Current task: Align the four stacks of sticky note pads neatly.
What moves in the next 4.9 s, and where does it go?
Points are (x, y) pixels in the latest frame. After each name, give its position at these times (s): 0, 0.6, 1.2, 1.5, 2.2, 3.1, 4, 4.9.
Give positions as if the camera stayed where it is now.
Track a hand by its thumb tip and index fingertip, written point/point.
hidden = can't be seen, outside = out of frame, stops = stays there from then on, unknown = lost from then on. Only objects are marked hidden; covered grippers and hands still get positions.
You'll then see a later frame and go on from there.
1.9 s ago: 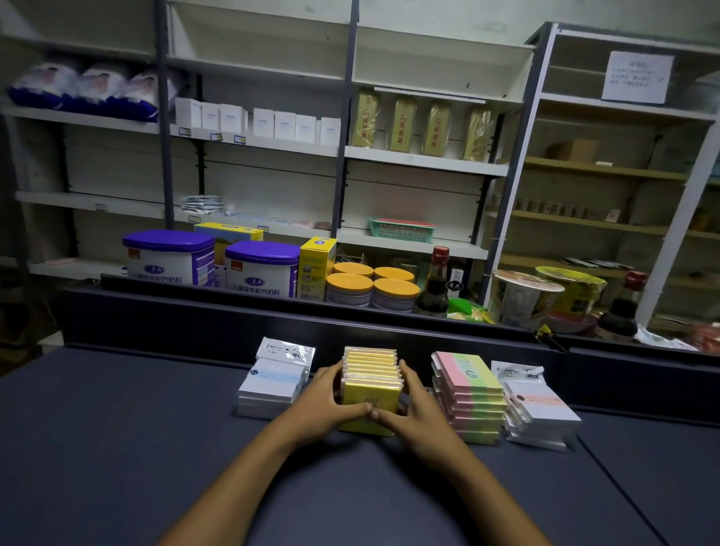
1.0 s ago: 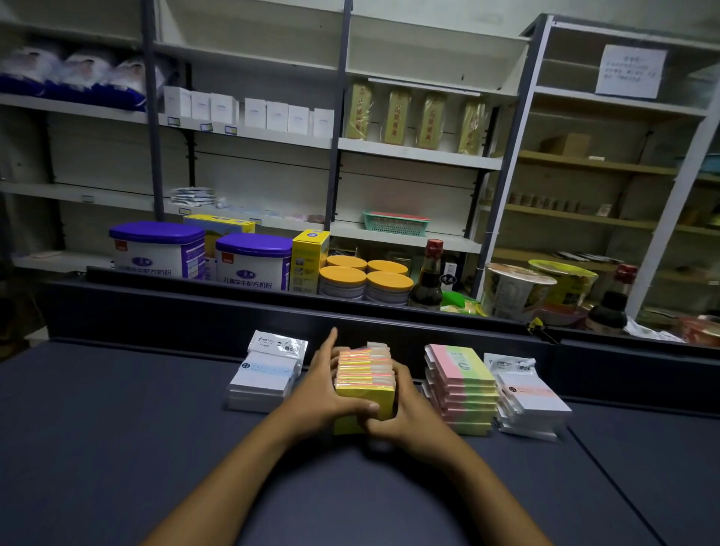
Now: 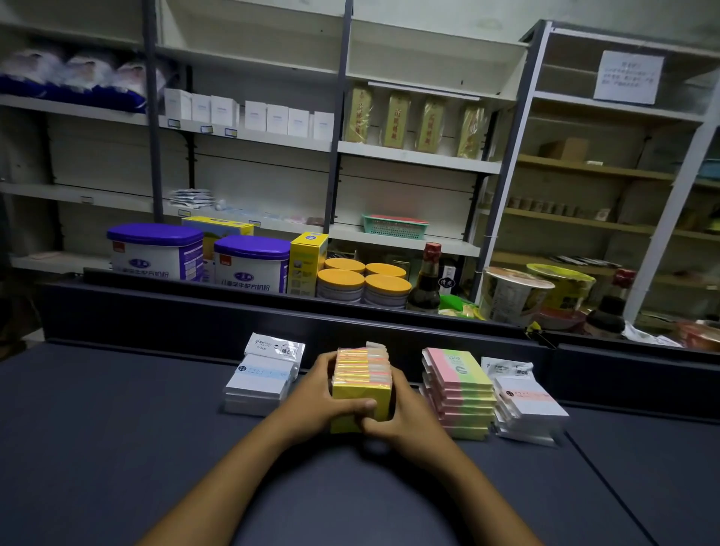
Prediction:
stack of yellow sticky note pads: (362, 386) (363, 353) (358, 371) (356, 373) (355, 376) (372, 382) stops
left hand: (375, 407)/(350, 351) (366, 345)/(368, 351) (344, 348)/(334, 390) (338, 350)/(332, 391) (334, 355)/(332, 387) (381, 337)/(386, 320) (445, 374)/(420, 371) (440, 412)/(422, 372)
right hand: (359, 422)/(368, 362) (361, 372)/(375, 349) (374, 357)/(359, 383) (374, 354)/(361, 391) (371, 358)/(362, 391) (455, 353)/(461, 335) (466, 377)/(470, 369) (451, 430)/(455, 377)

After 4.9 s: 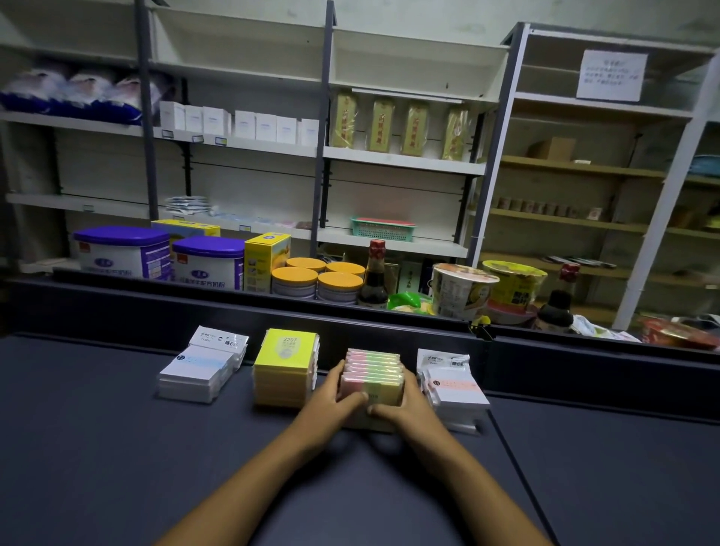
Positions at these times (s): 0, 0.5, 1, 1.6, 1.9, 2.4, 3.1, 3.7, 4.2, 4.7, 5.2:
stack of pink, green and yellow sticky note pads: (371, 388) (367, 385) (370, 388) (369, 385) (370, 385) (376, 370) (370, 390) (371, 387) (372, 375) (377, 369) (370, 389)
left hand: (361, 399)/(352, 363) (357, 388)/(358, 363) (363, 397)/(350, 354) (362, 403)/(367, 365) (368, 406)/(371, 366) (384, 404)/(362, 323) (373, 414)/(349, 349) (368, 412)/(349, 353) (380, 405)/(353, 340) (374, 400)/(359, 353) (364, 410)/(361, 378)
right hand: (371, 417)/(383, 367) (366, 401)/(378, 365) (370, 410)/(378, 360) (370, 409)/(375, 363) (371, 412)/(375, 367) (383, 414)/(388, 347) (364, 424)/(365, 368) (365, 421)/(374, 357) (376, 411)/(383, 344) (383, 410)/(390, 352) (377, 430)/(372, 385)

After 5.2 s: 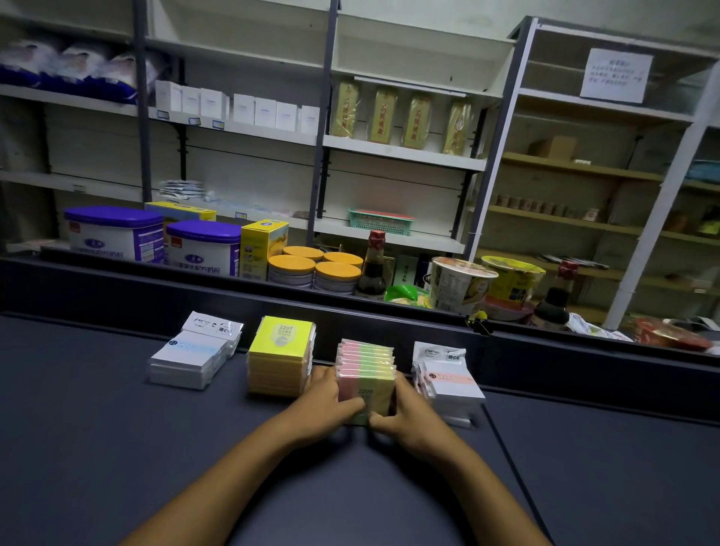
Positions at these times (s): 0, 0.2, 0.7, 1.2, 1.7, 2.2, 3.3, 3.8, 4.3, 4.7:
stack of pink, green and yellow sticky note pads: (366, 379) (365, 379) (368, 378) (368, 368) (371, 365) (366, 367) (374, 369) stops
left hand: (359, 401)/(357, 369) (362, 405)/(361, 368) (364, 399)/(364, 364) (365, 380)/(360, 363) (360, 355)/(353, 371) (359, 359)/(343, 367) (385, 375)/(381, 359) (459, 370)/(437, 353) (447, 374)/(416, 351) (446, 398)/(436, 358)
right hand: (372, 420)/(368, 375) (366, 419)/(369, 372) (363, 410)/(370, 365) (366, 393)/(371, 369) (370, 361)/(376, 379) (367, 354)/(388, 384) (415, 368)/(429, 356) (474, 383)/(489, 357) (465, 390)/(469, 369) (468, 410)/(461, 370)

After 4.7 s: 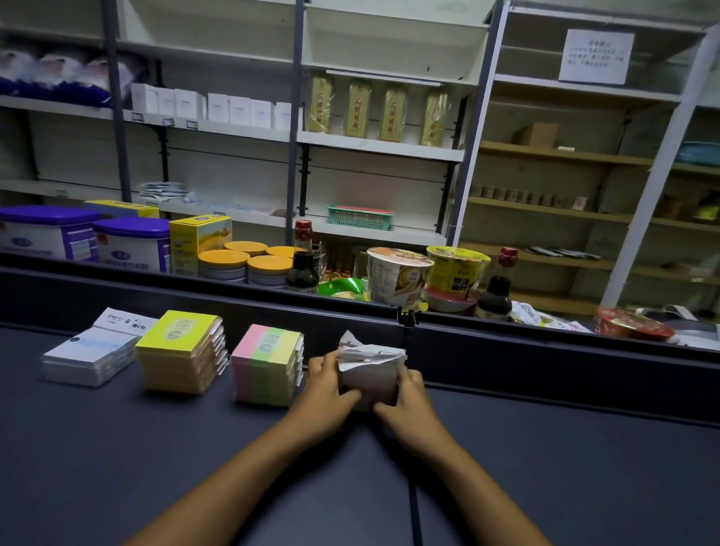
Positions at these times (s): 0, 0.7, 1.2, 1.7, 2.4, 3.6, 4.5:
stack of white sticky note pads with pink band: (369, 374) (370, 374) (371, 373) (385, 365) (379, 373) (380, 374) (369, 375)
left hand: (353, 394)/(350, 351) (344, 391)/(358, 355) (348, 395)/(364, 362) (367, 388)/(359, 345) (362, 380)/(354, 340) (358, 384)/(355, 357) (353, 377)/(354, 389)
right hand: (377, 406)/(376, 364) (373, 402)/(380, 366) (379, 402)/(378, 362) (378, 402)/(391, 361) (388, 399)/(392, 355) (391, 390)/(391, 357) (381, 372)/(374, 386)

